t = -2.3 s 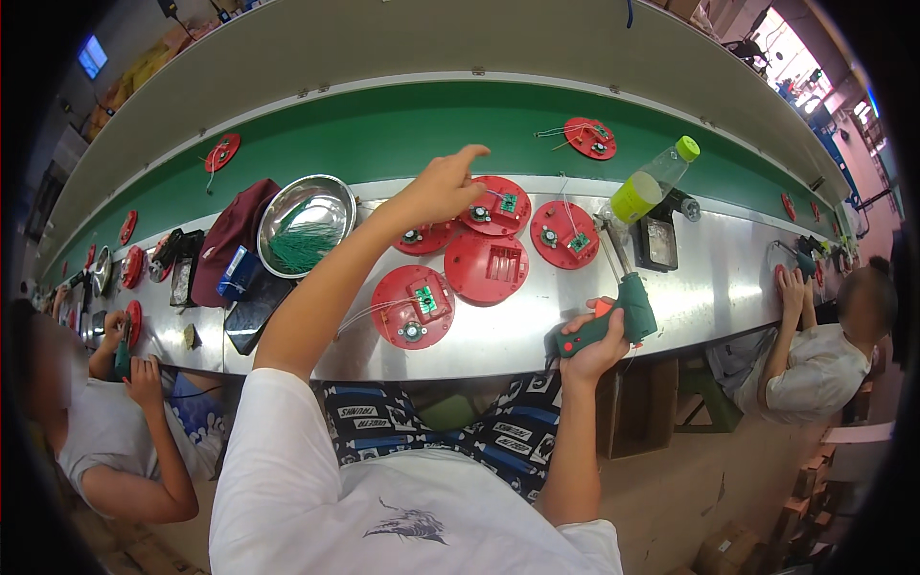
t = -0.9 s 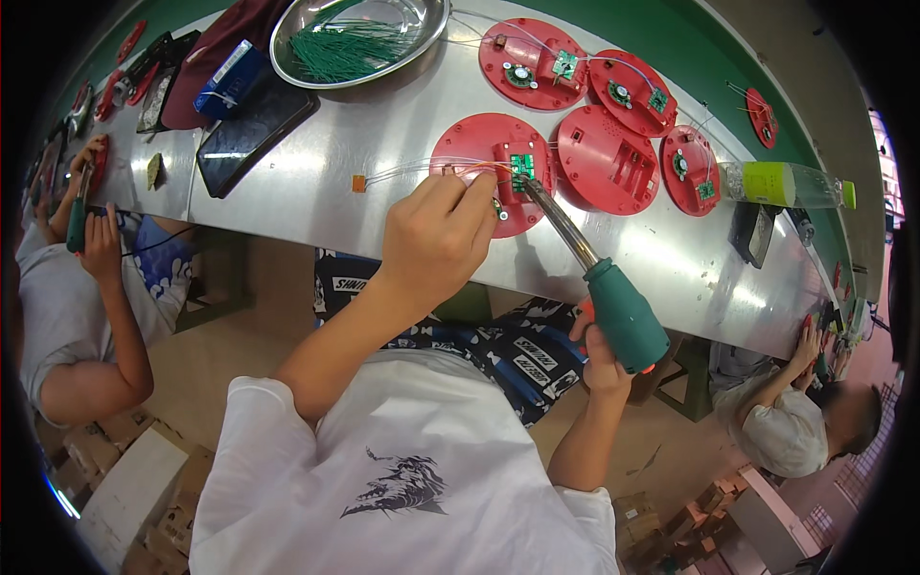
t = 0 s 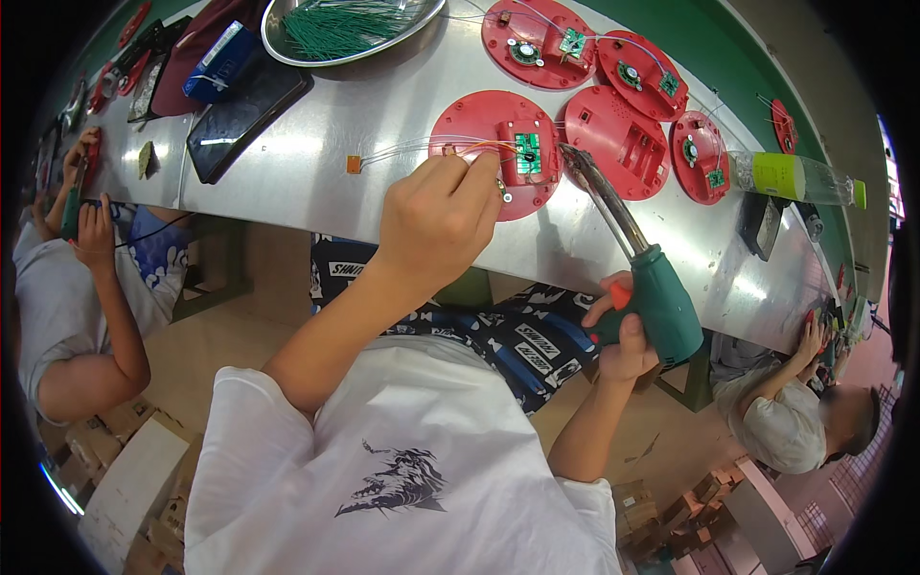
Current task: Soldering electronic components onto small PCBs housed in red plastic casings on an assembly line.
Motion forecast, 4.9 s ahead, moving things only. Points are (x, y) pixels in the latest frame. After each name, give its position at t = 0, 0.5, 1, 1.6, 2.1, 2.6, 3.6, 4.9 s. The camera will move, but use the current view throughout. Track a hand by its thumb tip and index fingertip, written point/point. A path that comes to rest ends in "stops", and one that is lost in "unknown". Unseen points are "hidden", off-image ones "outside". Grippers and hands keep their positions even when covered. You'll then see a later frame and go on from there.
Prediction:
green soldering gun: (660, 295) (657, 300) (656, 319) (656, 315) (640, 309) (611, 297) (660, 304) (709, 226)
left hand: (486, 183)/(492, 163) (488, 180)/(495, 157) (455, 158)/(474, 103) (411, 136)/(380, 78) (465, 174)/(481, 145) (492, 172)/(496, 161) (494, 170)/(498, 159) outside
right hand: (631, 317)/(634, 263) (632, 322)/(629, 270) (632, 335)/(632, 285) (631, 330)/(627, 282) (608, 319)/(617, 277) (575, 312)/(583, 291) (626, 322)/(630, 273) (701, 230)/(679, 216)

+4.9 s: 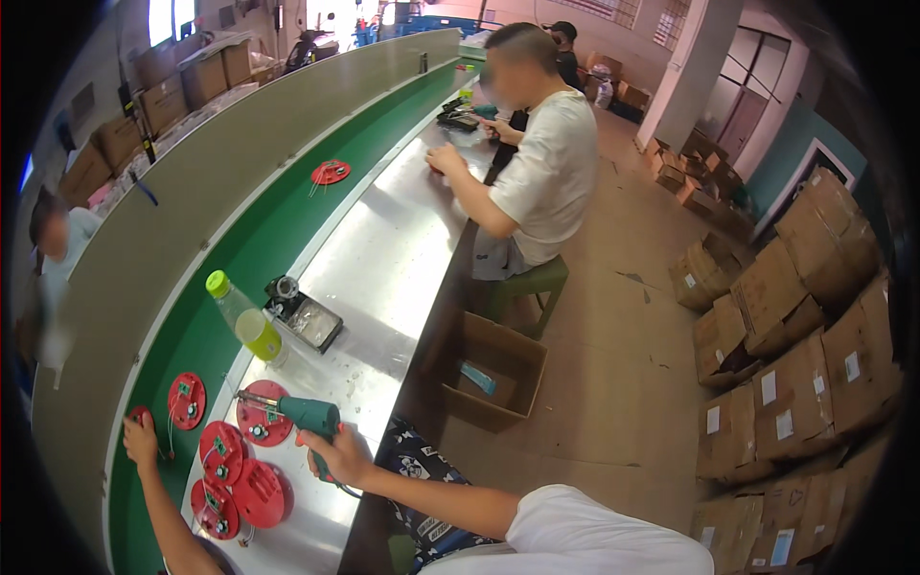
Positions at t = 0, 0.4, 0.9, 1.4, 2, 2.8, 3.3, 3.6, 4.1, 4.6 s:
green soldering gun: (306, 415) (303, 412) (311, 409) (312, 408) (310, 407) (326, 390) stops
red round casing with PCB: (141, 423) (137, 420) (230, 554) (272, 549) stops
left hand: (145, 417)/(130, 411) (125, 422)/(129, 428) (204, 555)/(208, 551) (203, 559)/(198, 554) (192, 570)/(184, 563) (171, 570)/(168, 567) (186, 570)/(177, 559) (187, 572)/(181, 563) (177, 573)/(169, 566) outside/(175, 574)
right hand: (305, 432)/(302, 443) (300, 430)/(299, 443) (304, 427)/(303, 441) (311, 425)/(309, 435) (307, 424)/(306, 440) (327, 399)/(317, 414) stops

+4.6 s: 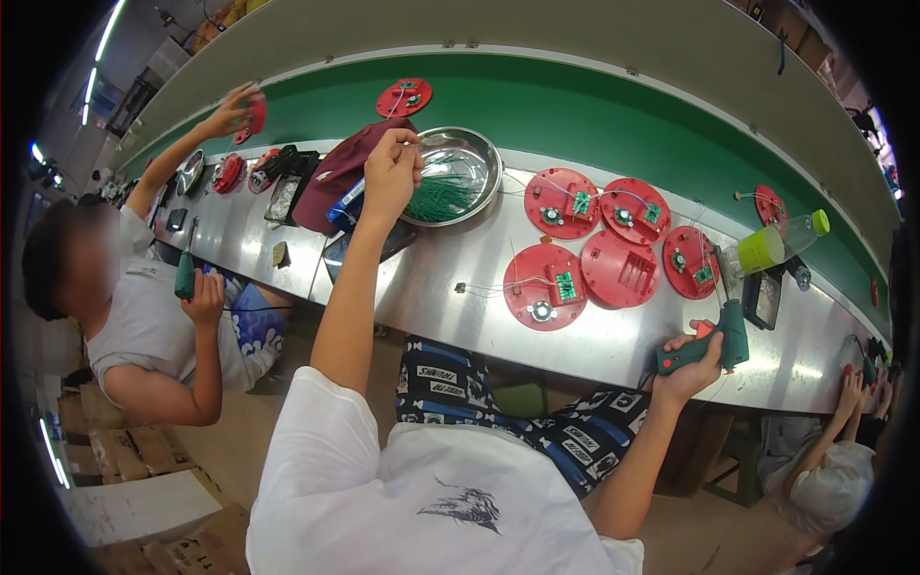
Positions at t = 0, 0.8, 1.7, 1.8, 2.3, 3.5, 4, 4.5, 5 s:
green soldering gun: (730, 332) (730, 333) (657, 375) (646, 380) (642, 374) (643, 377) (680, 374) (730, 345) (726, 349)
thin green wire: (423, 142) hidden (549, 287) (551, 286) (554, 285) (557, 286) (559, 287) (554, 286) hidden
left hand: (412, 149)/(419, 145) (441, 175)/(439, 177) (541, 296)/(541, 290) (542, 294)/(543, 288) (546, 295)/(547, 289) (544, 302)/(552, 289) (546, 303)/(551, 292) (543, 304)/(551, 290) (559, 308)/(567, 255)
right hand: (722, 334)/(703, 322) (724, 334)/(702, 324) (634, 387)/(643, 357) (622, 393)/(626, 373) (619, 391)/(622, 366) (621, 397)/(627, 365) (653, 391)/(662, 353) (717, 350)/(700, 337) (717, 353)/(702, 339)

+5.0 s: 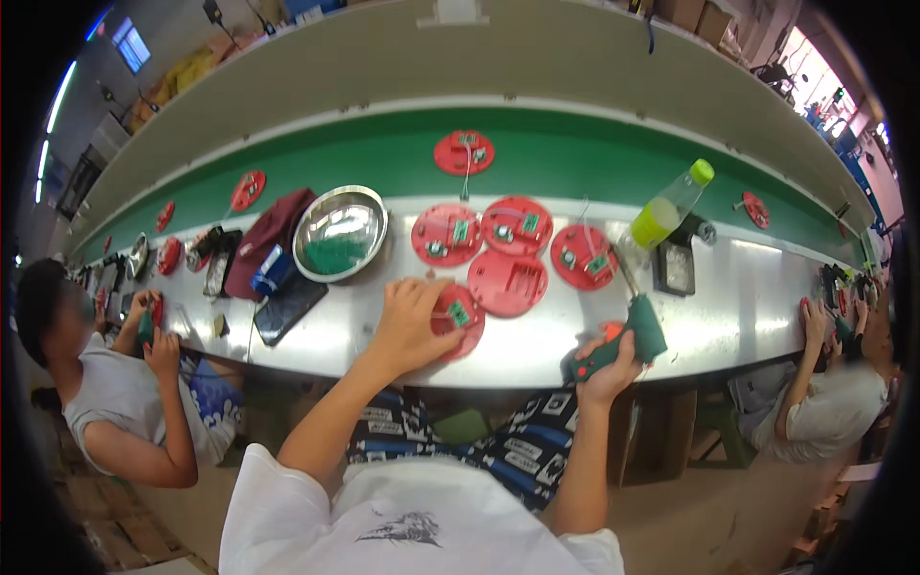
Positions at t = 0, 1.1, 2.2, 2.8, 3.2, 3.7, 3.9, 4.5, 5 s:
green soldering gun: (643, 328) (637, 333) (658, 334) (651, 331) (642, 325) (570, 390) (593, 401) (708, 467) (765, 549)
red round casing with PCB: (448, 321) hidden (537, 200) stops
red round casing with PCB: (463, 152) (488, 162) (418, 332) stops
left hand: (457, 330)/(451, 281) (469, 156)/(469, 159) (340, 209)/(343, 202) (350, 222)/(350, 223) (348, 212)/(345, 210) (427, 343)/(425, 338) (424, 342)/(423, 335) (426, 330)/(426, 324) (423, 333)/(423, 326)
right hand: (632, 334)/(615, 326) (623, 332)/(614, 327) (647, 337)/(625, 330) (641, 335)/(621, 327) (630, 333)/(615, 325) (547, 404)/(549, 378) (567, 412)/(573, 388) (692, 463)/(691, 442) (755, 536)/(758, 513)

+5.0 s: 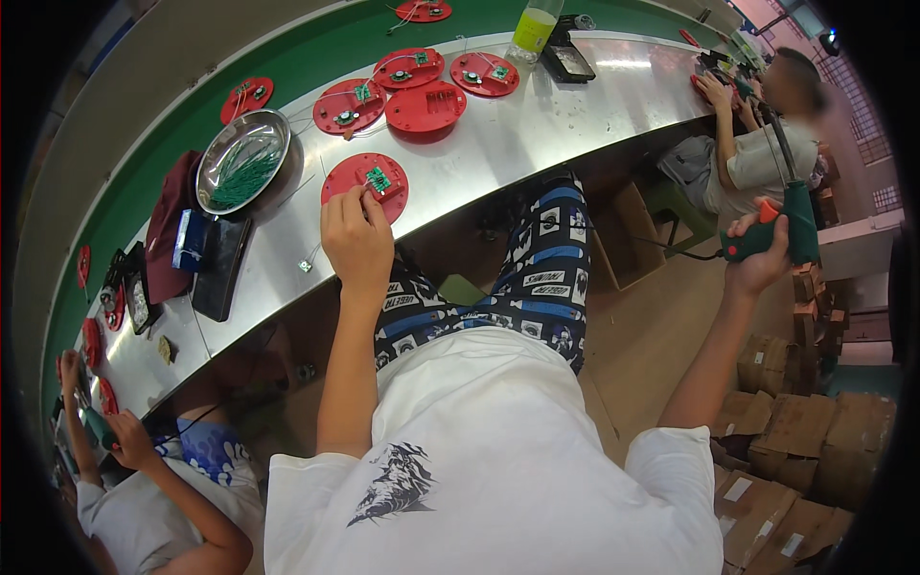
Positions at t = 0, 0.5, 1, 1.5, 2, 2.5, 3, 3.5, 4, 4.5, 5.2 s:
green soldering gun: (798, 221) (862, 289) (620, 203) (525, 227) (525, 221) (531, 201) (529, 217) (527, 227) (519, 206) (550, 179) (603, 210)
red round casing with PCB: (365, 191) (365, 191) (365, 191) (365, 191) (365, 191) (365, 191) (365, 191) (365, 191) (365, 191) (365, 191) (362, 168)
left hand: (369, 195)/(365, 188) (367, 198)/(362, 194) (373, 203)/(368, 198) (376, 204)/(370, 198) (379, 205)/(371, 199) (378, 204)/(372, 196) (380, 207)/(374, 198) (382, 211)/(375, 194) (383, 212)/(376, 195) (382, 210)/(377, 193) (385, 209)/(359, 161)
right hand: (782, 214)/(768, 198) (856, 279)/(841, 251) (598, 231)/(588, 206) (500, 263)/(498, 244) (501, 256)/(496, 236) (515, 232)/(502, 204) (506, 249)/(499, 223) (498, 261)/(498, 241) (504, 245)/(496, 221) (534, 206)/(521, 190) (581, 229)/(577, 206)

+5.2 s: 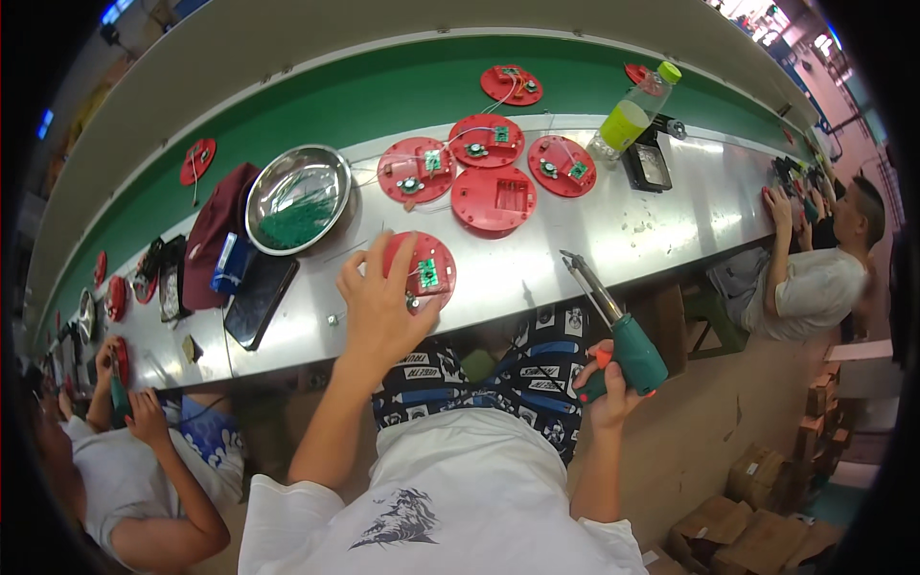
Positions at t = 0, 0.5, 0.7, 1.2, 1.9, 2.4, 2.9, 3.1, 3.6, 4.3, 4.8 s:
green soldering gun: (634, 351) (668, 340) (673, 347) (686, 323) (632, 233) (631, 237) (559, 323) (554, 320) (558, 320) (567, 304) (569, 305)
red round casing with PCB: (414, 273) (402, 70) (428, 59) stops
red round casing with PCB: (510, 85) (510, 85) (535, 93) (566, 120) (412, 266) stops
thin green wire: hidden hidden hidden hidden hidden (301, 183) (401, 277) (416, 268) (421, 264) (421, 261) (406, 261)
left hand: (429, 298)/(413, 247) (456, 83)/(436, 63) (542, 86)/(509, 71) (537, 117)/(537, 87) (314, 206)/(310, 202) (298, 180)/(297, 176) (391, 283)/(392, 272) (412, 280)/(409, 273) (417, 277)/(413, 270) (418, 277)/(413, 269) (399, 277)/(395, 257)
right hand: (607, 364)/(611, 338) (654, 342)/(647, 326) (662, 350)/(655, 335) (673, 328)/(653, 311) (625, 239)/(601, 236) (623, 245)/(602, 242) (529, 339)/(533, 317) (526, 345)/(530, 325) (525, 344)/(528, 326) (546, 330)/(536, 304) (549, 331)/(540, 307)

